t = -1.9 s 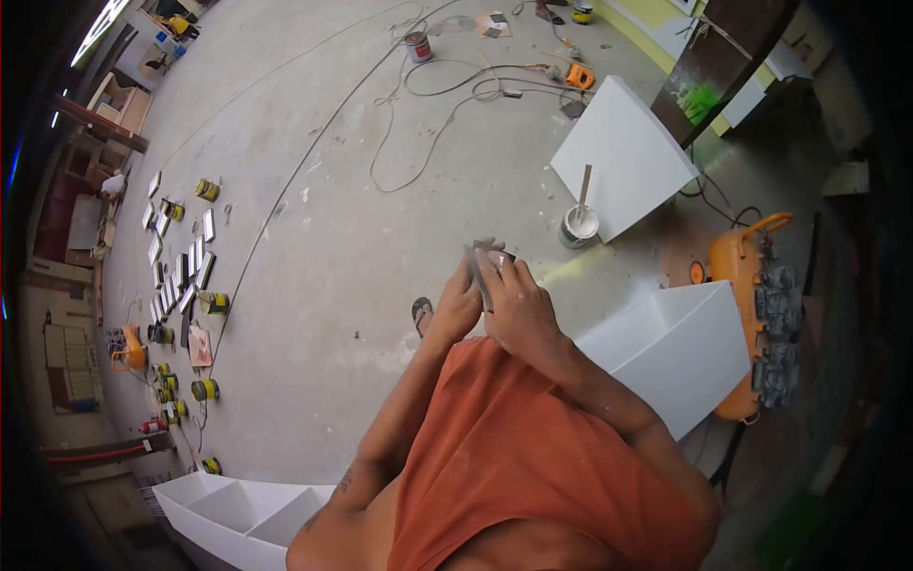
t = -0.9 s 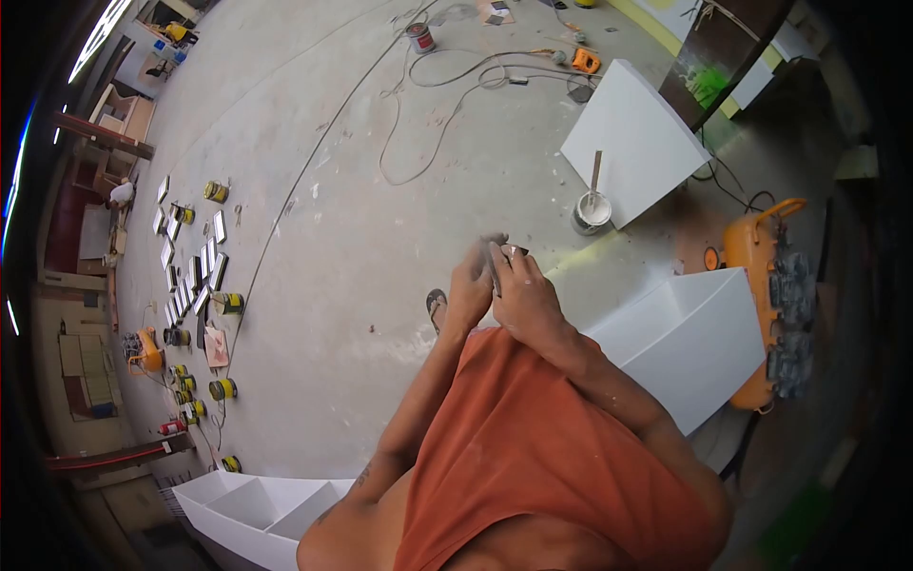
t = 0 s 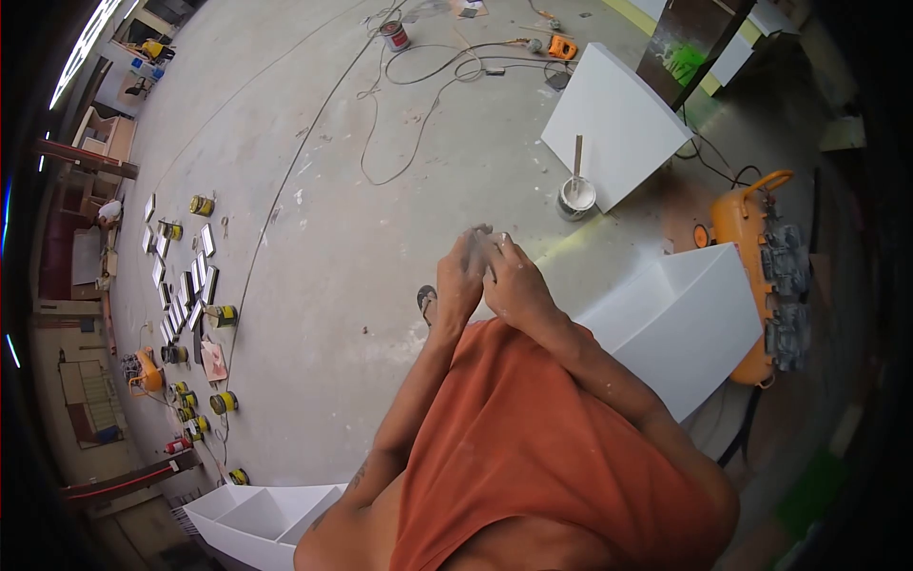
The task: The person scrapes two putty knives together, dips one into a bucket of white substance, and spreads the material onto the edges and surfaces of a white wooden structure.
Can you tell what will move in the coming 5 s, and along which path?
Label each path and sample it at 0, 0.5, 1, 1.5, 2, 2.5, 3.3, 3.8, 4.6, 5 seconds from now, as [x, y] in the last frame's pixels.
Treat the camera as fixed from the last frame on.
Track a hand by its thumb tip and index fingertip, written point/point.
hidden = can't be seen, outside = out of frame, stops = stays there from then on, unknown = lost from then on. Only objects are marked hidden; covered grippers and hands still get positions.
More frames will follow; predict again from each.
dark steel putty knife: [478, 247] [463, 256] [467, 250] [468, 245] [474, 250] [474, 248] [499, 286] [464, 241] [482, 249] [506, 295]
blue-grey putty knife with white smears: [488, 258] [475, 261] [469, 273] [473, 272] [464, 273] [478, 266] [527, 235] [510, 264] [509, 285] [514, 277]
left hand: [482, 248]/[483, 230] [451, 248]/[456, 229] [464, 264]/[461, 255] [468, 270]/[464, 246] [469, 275]/[481, 259] [483, 263]/[479, 227] [497, 296]/[507, 259] [432, 248]/[452, 238] [489, 284]/[497, 267] [513, 316]/[521, 294]
right hand: [491, 271]/[486, 233] [496, 281]/[486, 242] [484, 293]/[479, 255] [486, 290]/[478, 253] [485, 295]/[475, 254] [491, 286]/[485, 249] [529, 248]/[530, 229] [526, 259]/[522, 242] [513, 283]/[509, 283] [516, 278]/[506, 271]

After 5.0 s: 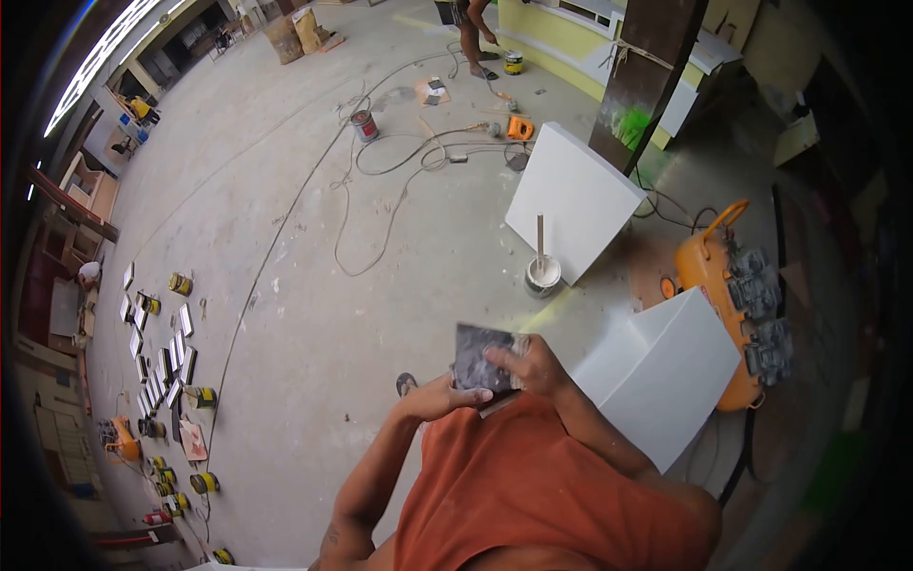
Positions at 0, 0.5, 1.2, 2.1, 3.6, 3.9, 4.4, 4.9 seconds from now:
dark steel putty knife: [481, 374] [469, 349] [412, 338] [429, 328] [315, 310] [319, 295] [315, 293] [299, 294]
blue-grey putty knife with white smears: [485, 357] [495, 323] [433, 353] [433, 348] [314, 300] [321, 295] [321, 296] [284, 316]
left hand: [488, 391]/[494, 371] [491, 366]/[470, 328] [368, 339]/[407, 302] [414, 336]/[435, 321] [300, 301]/[328, 303] [303, 293]/[328, 289] [300, 289]/[327, 286] [284, 289]/[311, 284]
right hand: [487, 358]/[478, 353] [508, 319]/[498, 317] [450, 376]/[434, 339] [434, 362]/[430, 333] [311, 310]/[317, 290] [315, 307]/[324, 288] [314, 309]/[324, 285] [287, 331]/[285, 296]

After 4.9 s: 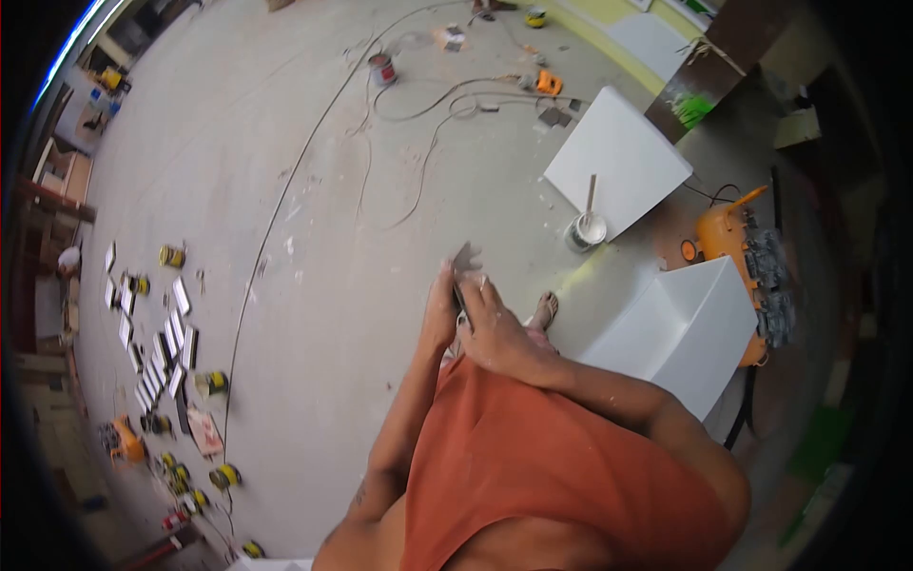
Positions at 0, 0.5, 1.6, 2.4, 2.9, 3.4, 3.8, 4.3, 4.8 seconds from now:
dark steel putty knife: [462, 268] [459, 281] [478, 271] [467, 270] [485, 273] [466, 268] [469, 267] [460, 291] [458, 292]
blue-grey putty knife with white smears: [462, 301] [472, 284] [489, 269] [474, 305] [496, 268] [474, 305] [488, 253] [511, 250] [517, 226]
left hand: [445, 263]/[470, 254] [427, 265]/[468, 254] [467, 277]/[483, 254] [459, 268]/[470, 246] [488, 287]/[478, 256] [461, 267]/[472, 246] [471, 278]/[475, 244] [428, 277]/[458, 248] [432, 271]/[447, 268]
right hand: [467, 320]/[463, 275] [483, 307]/[477, 269] [490, 284]/[491, 253] [485, 309]/[480, 273] [496, 287]/[494, 251] [479, 317]/[469, 278] [489, 278]/[482, 234] [517, 253]/[504, 237] [530, 224]/[519, 232]

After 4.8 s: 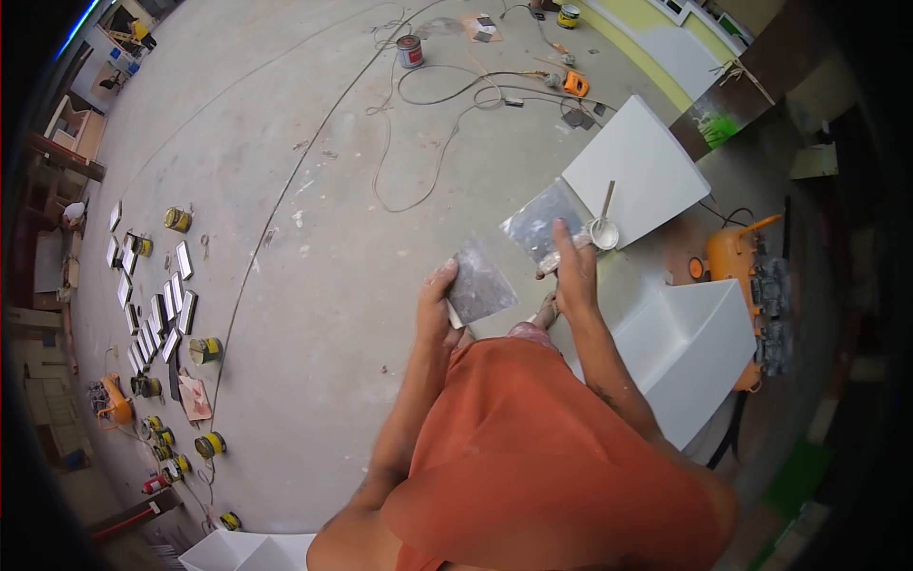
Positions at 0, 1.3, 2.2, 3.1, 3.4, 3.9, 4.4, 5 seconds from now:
dark steel putty knife: [478, 285] [495, 284] [522, 276] [497, 295] [506, 300] [517, 284] [534, 288] [486, 288]
blue-grey putty knife with white smears: [545, 226] [443, 256] [466, 287] [456, 290] [466, 290] [483, 284] [475, 309] [470, 279]
left hand: [454, 261]/[469, 260] [424, 266]/[437, 260] [494, 292]/[495, 258] [494, 307]/[502, 293] [487, 288]/[496, 288] [494, 302]/[501, 285] [459, 288]/[462, 275] [463, 309]/[465, 256]
right hand: [559, 226]/[546, 232] [511, 301]/[504, 289] [536, 256]/[535, 237] [499, 279]/[496, 258] [514, 274]/[515, 258] [528, 264]/[529, 252] [546, 311]/[526, 281] [507, 322]/[495, 275]

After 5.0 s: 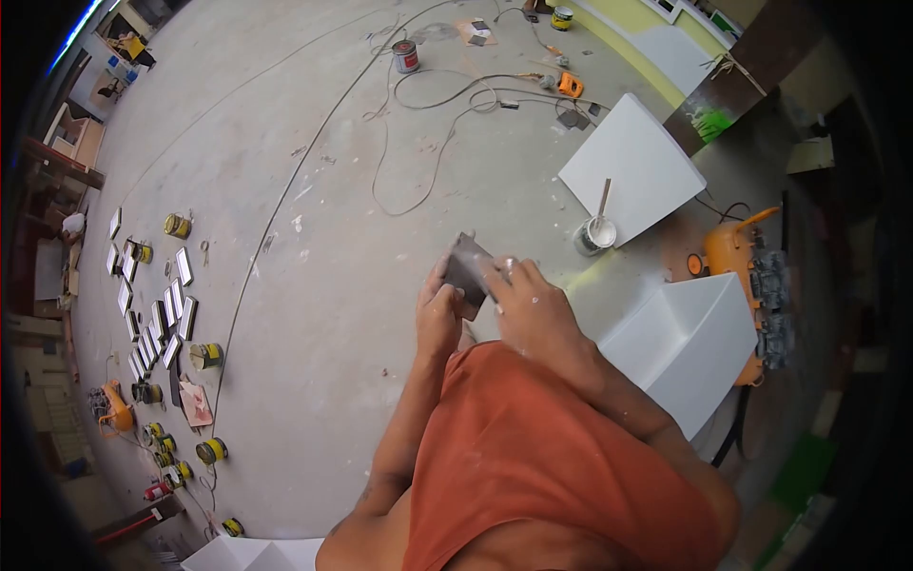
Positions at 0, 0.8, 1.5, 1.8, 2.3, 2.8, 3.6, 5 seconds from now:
dark steel putty knife: [481, 274] [477, 261] [471, 267] [471, 266] [462, 294] [474, 273] [455, 267] [462, 261]
blue-grey putty knife with white smears: [465, 267] [465, 252] [464, 255] [461, 263] [451, 266] [461, 272] [440, 251] [447, 252]
left hand: [458, 297]/[460, 245] [473, 274]/[471, 233] [465, 277]/[470, 237] [469, 284]/[467, 242] [444, 272]/[454, 236] [443, 257]/[471, 244] [435, 268]/[435, 244] [451, 282]/[456, 255]
right hand: [502, 307]/[489, 260] [477, 287]/[478, 246] [478, 287]/[470, 258] [476, 291]/[470, 252] [470, 318]/[460, 277] [477, 299]/[472, 259] [485, 288]/[465, 252] [481, 278]/[465, 242]

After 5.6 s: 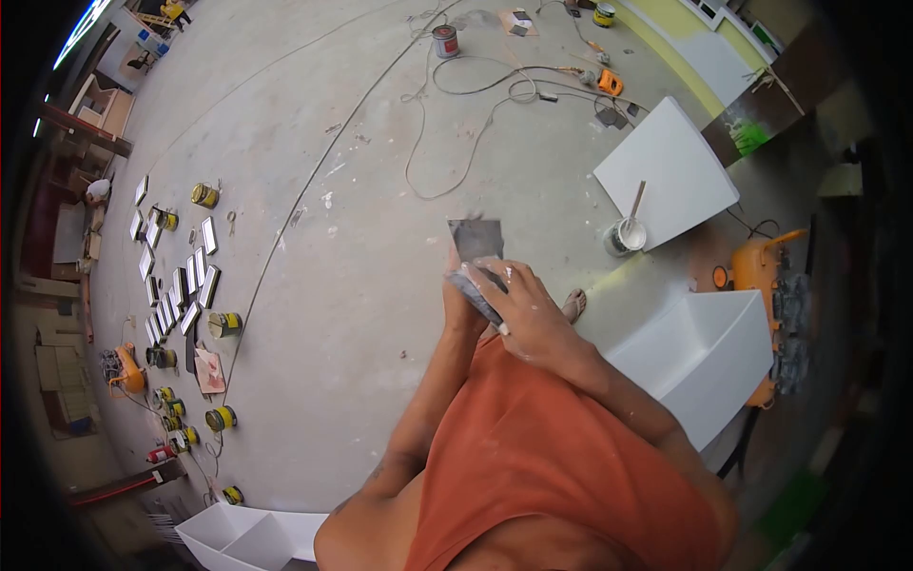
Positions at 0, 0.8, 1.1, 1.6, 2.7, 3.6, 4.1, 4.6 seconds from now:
dark steel putty knife: [478, 295] [489, 257] [480, 266] [504, 237] [510, 232] [490, 261] [470, 281] [489, 242]
blue-grey putty knife with white smears: [478, 243] [475, 252] [484, 245] [493, 241] [498, 255] [468, 238] [478, 233] [476, 235]
left hand: [462, 247]/[469, 223] [474, 272]/[475, 217] [482, 267]/[487, 215] [497, 251]/[494, 215] [508, 258]/[504, 225] [465, 256]/[479, 226] [481, 268]/[489, 258] [487, 271]/[487, 240]
right hand: [499, 313]/[477, 263] [511, 286]/[500, 236] [508, 285]/[492, 237] [507, 265]/[510, 217] [517, 256]/[515, 212] [525, 301]/[509, 250] [495, 300]/[478, 254] [501, 264]/[499, 220]

